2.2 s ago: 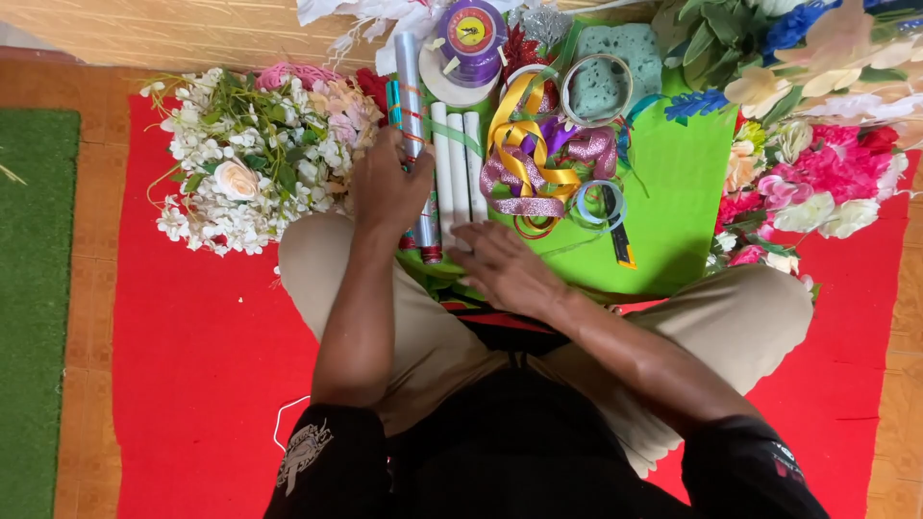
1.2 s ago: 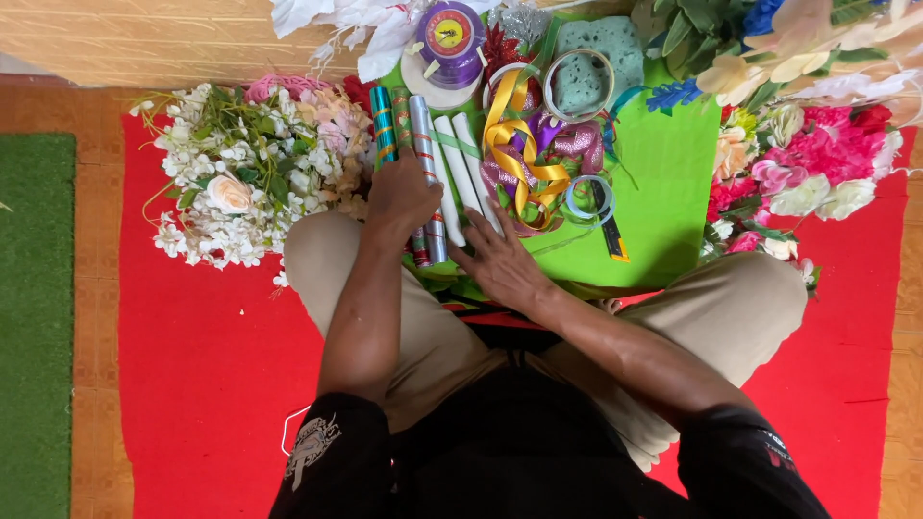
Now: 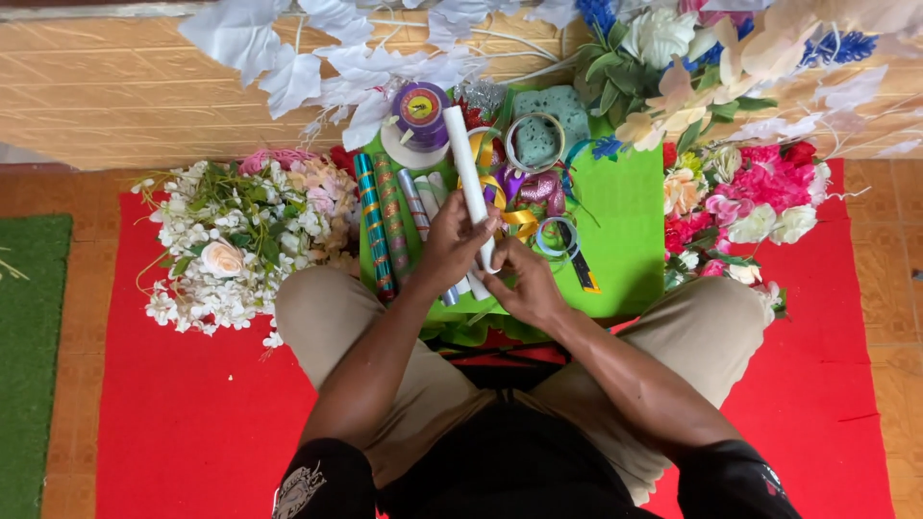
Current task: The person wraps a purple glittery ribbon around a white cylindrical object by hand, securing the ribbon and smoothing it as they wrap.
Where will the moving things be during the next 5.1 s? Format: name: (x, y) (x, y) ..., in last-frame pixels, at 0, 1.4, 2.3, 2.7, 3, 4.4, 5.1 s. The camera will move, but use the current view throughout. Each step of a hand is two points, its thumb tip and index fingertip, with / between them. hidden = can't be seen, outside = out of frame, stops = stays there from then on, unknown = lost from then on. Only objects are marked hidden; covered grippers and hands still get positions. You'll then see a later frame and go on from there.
white tube: (470, 187) (453, 175) (283, 60) (241, 73) (316, 36) (418, 144) (413, 137)
pinkish-purple glittery ribbon: (531, 192) (507, 220) (429, 87) (406, 70) (501, 72) (473, 216) (487, 189)
purple satin ribbon: (509, 183) (509, 183) (509, 183) (509, 183) (509, 183) (495, 192) (501, 136)
gold satin ribbon: (495, 195) (495, 195) (497, 193) (488, 206) (495, 218) (480, 209) (480, 209)
left hand: (494, 223)/(485, 199) (482, 216)/(474, 205) (385, 76)/(350, 71) outside outside (446, 182)/(435, 185) (437, 178)/(423, 182)
right hand: (481, 276)/(497, 269) (517, 236)/(521, 233) (538, 223)/(537, 213) (529, 224)/(530, 218) (528, 225)/(528, 217) (502, 210)/(504, 189) (545, 102)/(544, 94)

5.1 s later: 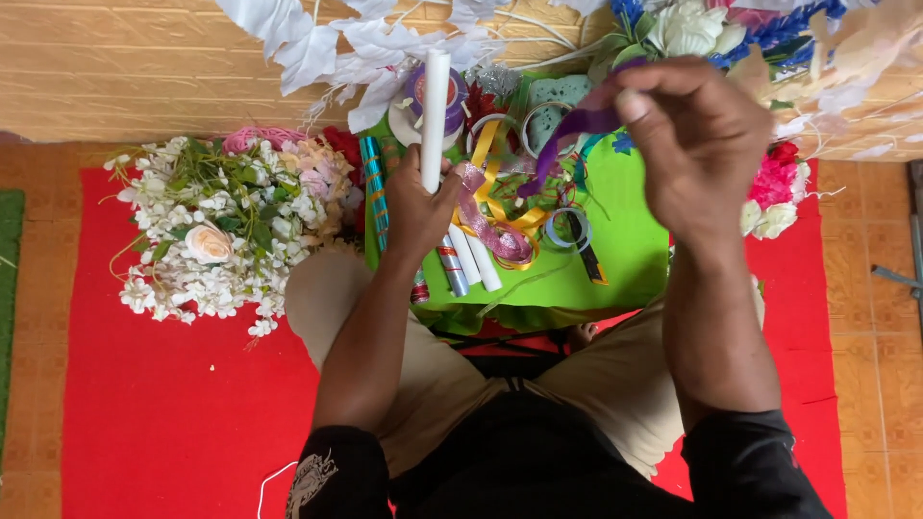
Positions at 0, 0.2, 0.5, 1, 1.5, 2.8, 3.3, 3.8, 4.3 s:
white tube: (434, 123) (448, 127) (463, 137) (466, 144) (461, 141) (507, 159) (491, 148) (491, 168) (484, 174)
pinkish-purple glittery ribbon: (526, 180) (562, 134) (543, 113) (535, 133) (551, 147) (525, 200) (523, 204) (547, 190) (533, 200)
purple satin ribbon: (574, 127) (606, 127) (627, 179) (593, 223) (636, 272) (565, 248) (591, 228) stops
left hand: (463, 167)/(448, 170) (472, 173)/(453, 178) (481, 179)/(473, 174) (493, 189)/(500, 190) (499, 186)/(481, 186) (517, 211)/(504, 211) (504, 193)/(492, 193) (511, 191)/(512, 199) (519, 204)/(501, 193)
right hand: (621, 93)/(622, 85) (663, 27)/(676, 21) (667, 16)/(688, 34) (587, 109)/(585, 55) (671, 194)/(654, 115) (554, 189)/(544, 174) (540, 206)/(536, 208) (574, 189)/(576, 187) (547, 210)/(554, 208)

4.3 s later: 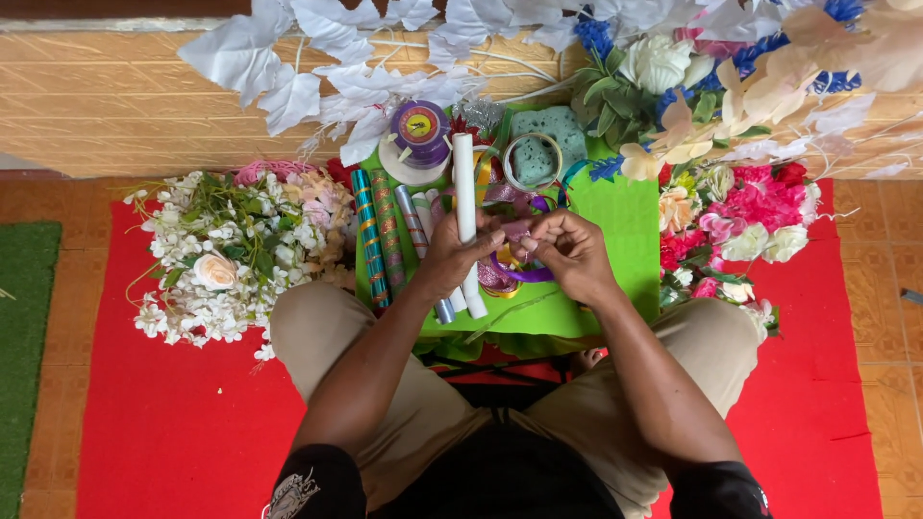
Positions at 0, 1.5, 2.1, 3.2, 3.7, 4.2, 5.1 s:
white tube: (466, 205) (462, 205) (452, 203) (502, 219) (505, 230) (508, 238) (509, 238)
pinkish-purple glittery ribbon: (512, 231) (516, 244) (512, 249) (544, 234) (537, 236) (535, 242) (542, 249)
left hand: (500, 234)/(485, 223) (510, 233)/(488, 231) (494, 224)/(475, 229) (501, 238)/(498, 239) (504, 238)/(509, 223) (508, 247)/(512, 211) (512, 253)/(541, 224)
right hand: (524, 241)/(530, 238) (520, 232)/(518, 228) (514, 237)/(510, 232) (569, 205)/(565, 203) (559, 214)/(553, 212) (550, 222)/(546, 222) (552, 217)/(552, 214)

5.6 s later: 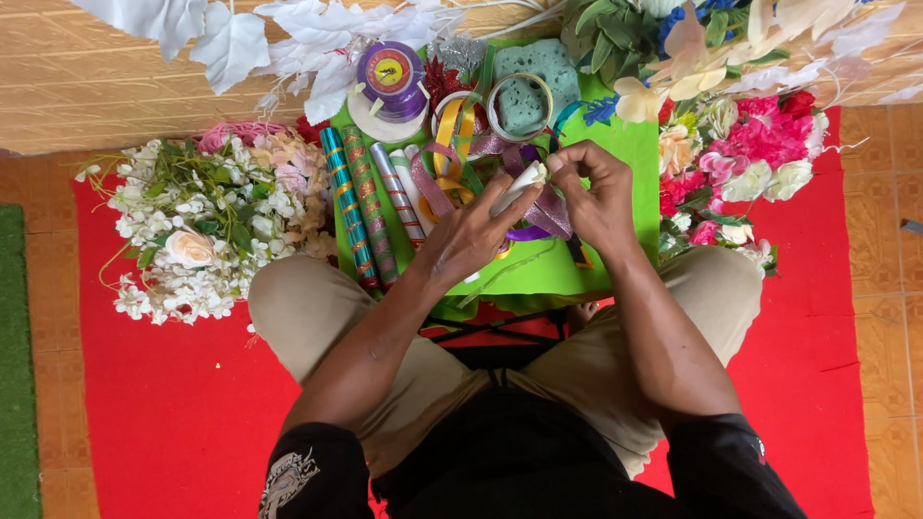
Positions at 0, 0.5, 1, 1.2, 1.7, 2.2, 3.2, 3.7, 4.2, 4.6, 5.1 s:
left hand: (506, 219)/(540, 190) (506, 224)/(546, 192) (506, 224)/(544, 194) (499, 214)/(532, 180) (499, 208)/(525, 173) (496, 207)/(520, 171) (507, 213)/(533, 170) (507, 212)/(529, 168) (506, 212)/(522, 163) (503, 211)/(518, 160) (502, 213)/(523, 166)
right hand: (554, 159)/(551, 164) (559, 159)/(556, 164) (564, 161)/(563, 169) (585, 171)/(585, 170) (548, 171)/(560, 150) (542, 175)/(541, 167) stops

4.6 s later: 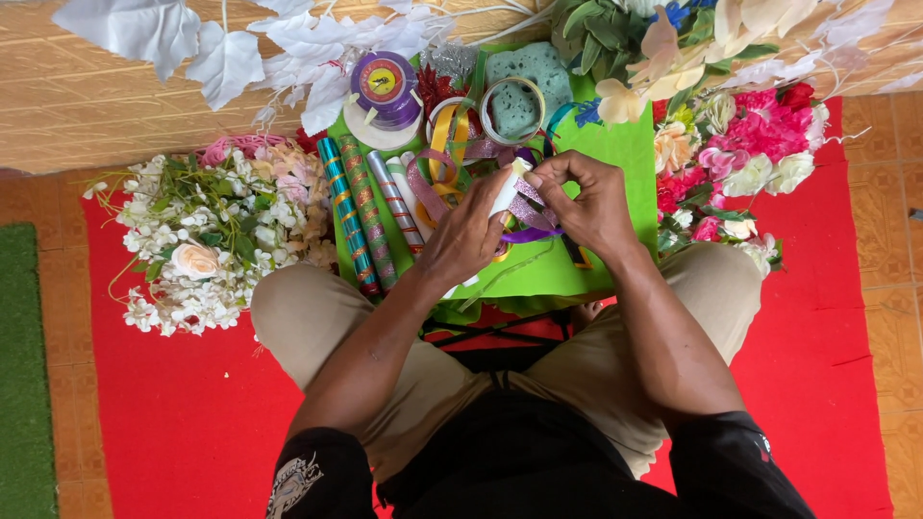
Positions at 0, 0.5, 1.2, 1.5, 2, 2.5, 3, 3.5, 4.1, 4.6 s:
white tube: (498, 206) (500, 205) (500, 207) (500, 207) (493, 213) (485, 238) (478, 227) (489, 212) stops
left hand: (498, 214)/(510, 164) (497, 217)/(516, 169) (501, 215)/(523, 170) (499, 215)/(519, 168) (498, 213)/(506, 161) (495, 211)/(511, 183) (497, 205)/(491, 173) (502, 207)/(492, 175) (504, 207)/(500, 174) (506, 205)/(504, 165)

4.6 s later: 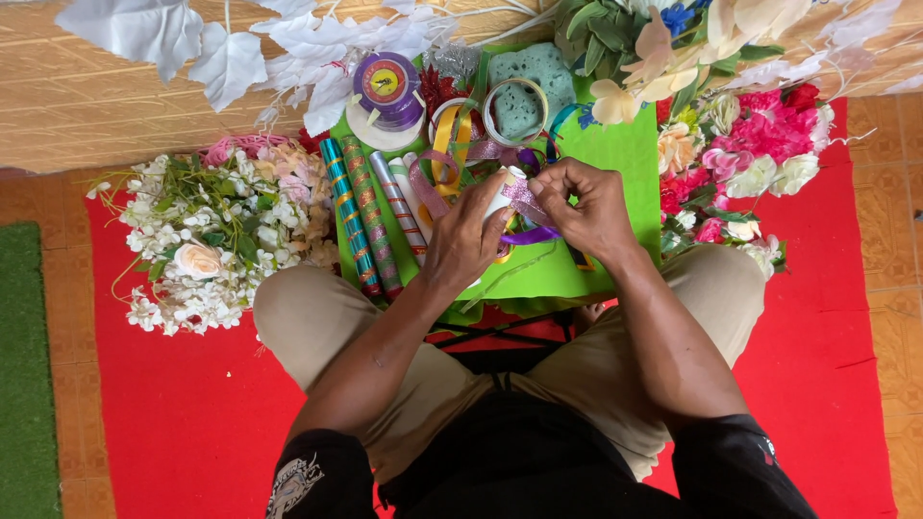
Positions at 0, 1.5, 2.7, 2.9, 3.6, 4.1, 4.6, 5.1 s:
white tube: (492, 215) (487, 239) (481, 256) (485, 244) (488, 233) stops
pinkish-purple glittery ribbon: (522, 195) (520, 194) (510, 191) (510, 189) (513, 184) (508, 180) stops
left hand: (508, 208)/(506, 168) (501, 218)/(503, 177) (494, 209)/(501, 196) (495, 209)/(502, 202) (485, 196)/(504, 198) (483, 194)/(504, 197) (473, 189)/(494, 197) (491, 198)/(497, 198)

